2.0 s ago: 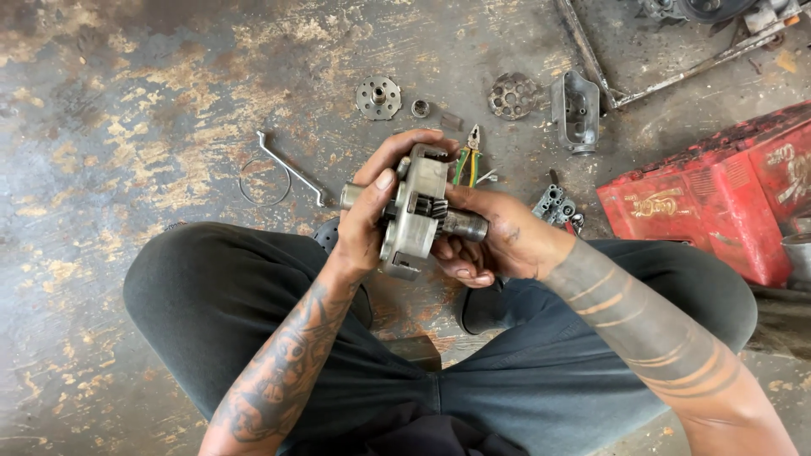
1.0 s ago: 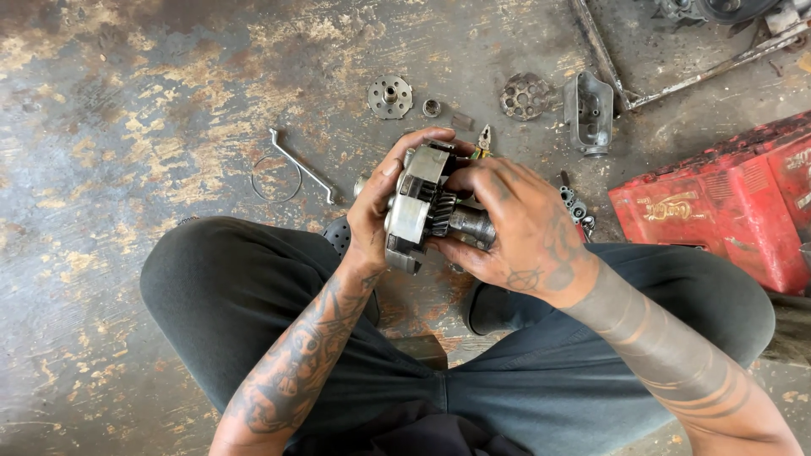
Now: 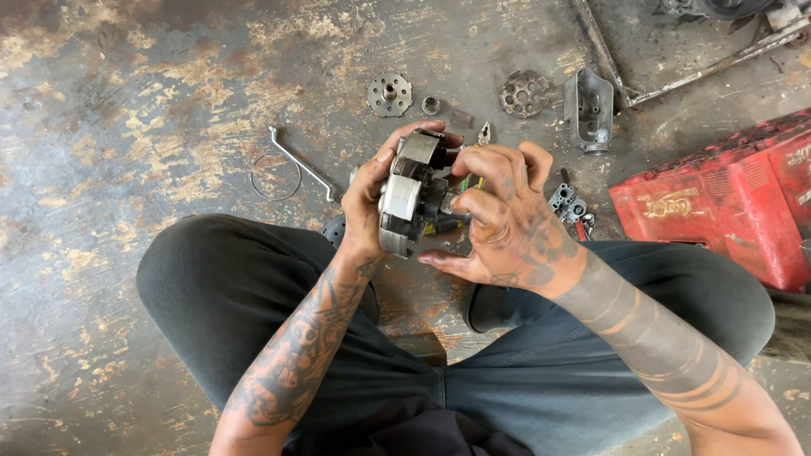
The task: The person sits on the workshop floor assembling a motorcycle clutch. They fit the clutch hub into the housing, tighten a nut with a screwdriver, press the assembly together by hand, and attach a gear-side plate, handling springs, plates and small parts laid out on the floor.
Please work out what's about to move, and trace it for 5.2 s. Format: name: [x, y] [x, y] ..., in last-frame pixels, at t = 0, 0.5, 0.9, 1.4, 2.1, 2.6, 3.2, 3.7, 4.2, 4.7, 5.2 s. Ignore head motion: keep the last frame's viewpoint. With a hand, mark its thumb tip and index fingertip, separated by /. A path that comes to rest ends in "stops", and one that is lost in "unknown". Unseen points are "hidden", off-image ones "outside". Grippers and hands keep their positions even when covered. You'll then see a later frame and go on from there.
metal clutch housing with shaft: [409, 194] [415, 199] [390, 175] [377, 180] [381, 186] [401, 202] [395, 209] [421, 205] [433, 212] [416, 192] [308, 164]
round clutch plate with gear: [432, 200] [438, 195] [451, 177] [490, 168] [481, 195] [442, 208] [437, 218] [444, 218] [453, 212] [485, 186] [612, 97]
left hand: [388, 159]/[437, 120] [396, 164]/[445, 129] [388, 160]/[407, 118] [347, 145]/[401, 99] [347, 157]/[397, 100] [397, 186]/[428, 133] [383, 180]/[445, 145] [397, 176]/[451, 141] [407, 186]/[431, 171] [382, 167]/[406, 159] [273, 146]/[315, 119]
right hand: [419, 248]/[450, 204] [441, 216]/[437, 202] [466, 221]/[476, 164] [510, 214]/[513, 145] [505, 237]/[501, 170] [452, 245]/[463, 183] [447, 253]/[466, 190] [455, 239]/[451, 204] [464, 240]/[457, 185] [489, 212]/[499, 169] [679, 96]/[615, 81]

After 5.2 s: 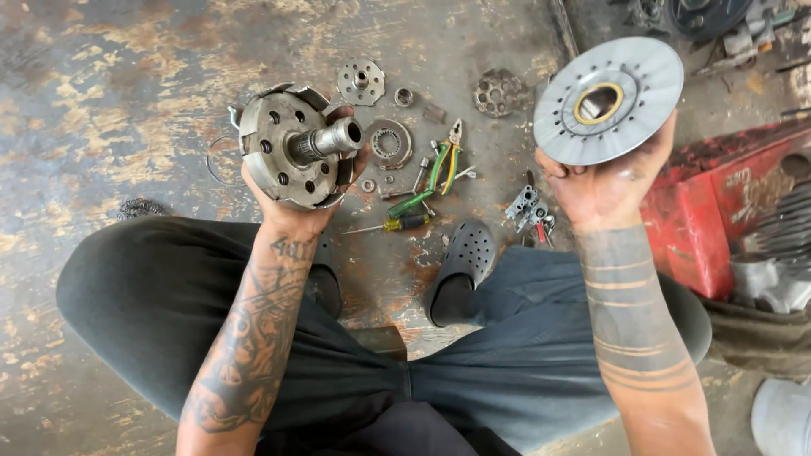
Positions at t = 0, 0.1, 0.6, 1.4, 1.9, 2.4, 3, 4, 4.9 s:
metal clutch housing with shaft: [297, 146] [299, 145] [329, 153] [405, 201] [430, 219] [398, 213] [404, 219] [395, 210] [404, 208]
round clutch plate with gear: [607, 100] [603, 103] [511, 136] [446, 201] [464, 228] [420, 217] [426, 221] [422, 217] [424, 214]
left hand: [259, 123]/[306, 97] [260, 121]/[309, 95] [297, 128]/[361, 107] [373, 170]/[409, 126] [409, 202]/[437, 154] [377, 187]/[425, 147] [385, 189]/[435, 152] [382, 175]/[435, 149] [391, 183]/[440, 148]
right hand: [669, 104]/[610, 85] [658, 113]/[610, 93] [524, 161]/[538, 118] [453, 225]/[453, 184] [457, 201]/[442, 235] [434, 242]/[437, 209] [445, 226]/[436, 202] [424, 244]/[433, 188] [424, 252]/[448, 180]

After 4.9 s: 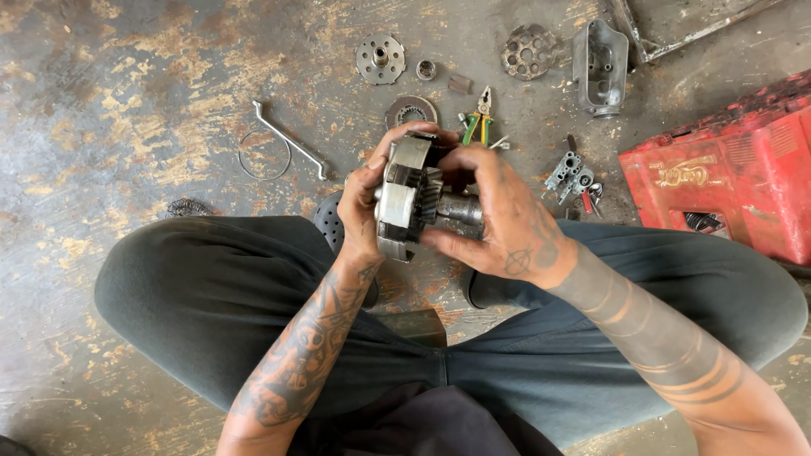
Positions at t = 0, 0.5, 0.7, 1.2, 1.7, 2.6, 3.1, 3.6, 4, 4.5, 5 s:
metal clutch housing with shaft: [403, 195] [409, 202] [400, 197] [410, 204] [409, 200] [385, 188] [398, 214] [389, 217] [391, 215] [386, 201] [366, 181]
round clutch plate with gear: [428, 199] [433, 206] [426, 202] [434, 209] [432, 203] [388, 185] [395, 214] [389, 220] [391, 219] [388, 199] [389, 177]
left hand: [385, 170]/[440, 125] [386, 173]/[440, 130] [376, 169]/[429, 125] [385, 173]/[441, 133] [385, 174]/[439, 131] [378, 213]/[435, 131] [366, 183]/[441, 169] [364, 245]/[443, 169] [367, 267]/[458, 170] [382, 172]/[435, 146] [358, 154]/[400, 114]
right hand: [431, 239]/[452, 160] [429, 226]/[439, 193] [426, 257]/[455, 165] [428, 236]/[438, 186] [429, 228]/[441, 196] [421, 235]/[430, 179] [434, 263]/[419, 221] [433, 270]/[428, 247] [435, 268]/[430, 246] [434, 264]/[441, 229] [441, 227]/[425, 198]

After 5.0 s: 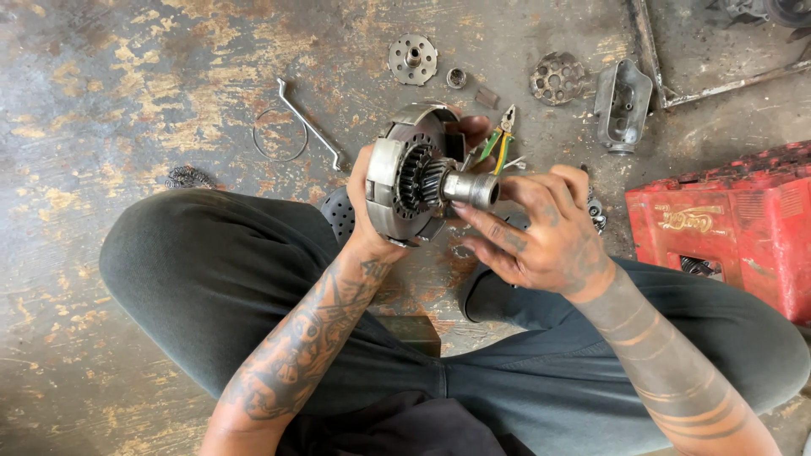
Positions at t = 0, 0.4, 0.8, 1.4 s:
metal clutch housing with shaft: [405, 177] [426, 193] [431, 191] [350, 139]
round clutch plate with gear: [422, 179] [452, 198] [461, 187] [609, 124]
left hand: [401, 150]/[452, 117] [395, 156]/[456, 115] [414, 166]/[462, 118] [313, 117]/[344, 77]
right hand: [465, 237]/[457, 205] [465, 242]/[489, 163] [453, 211]/[469, 169] [646, 149]/[630, 129]

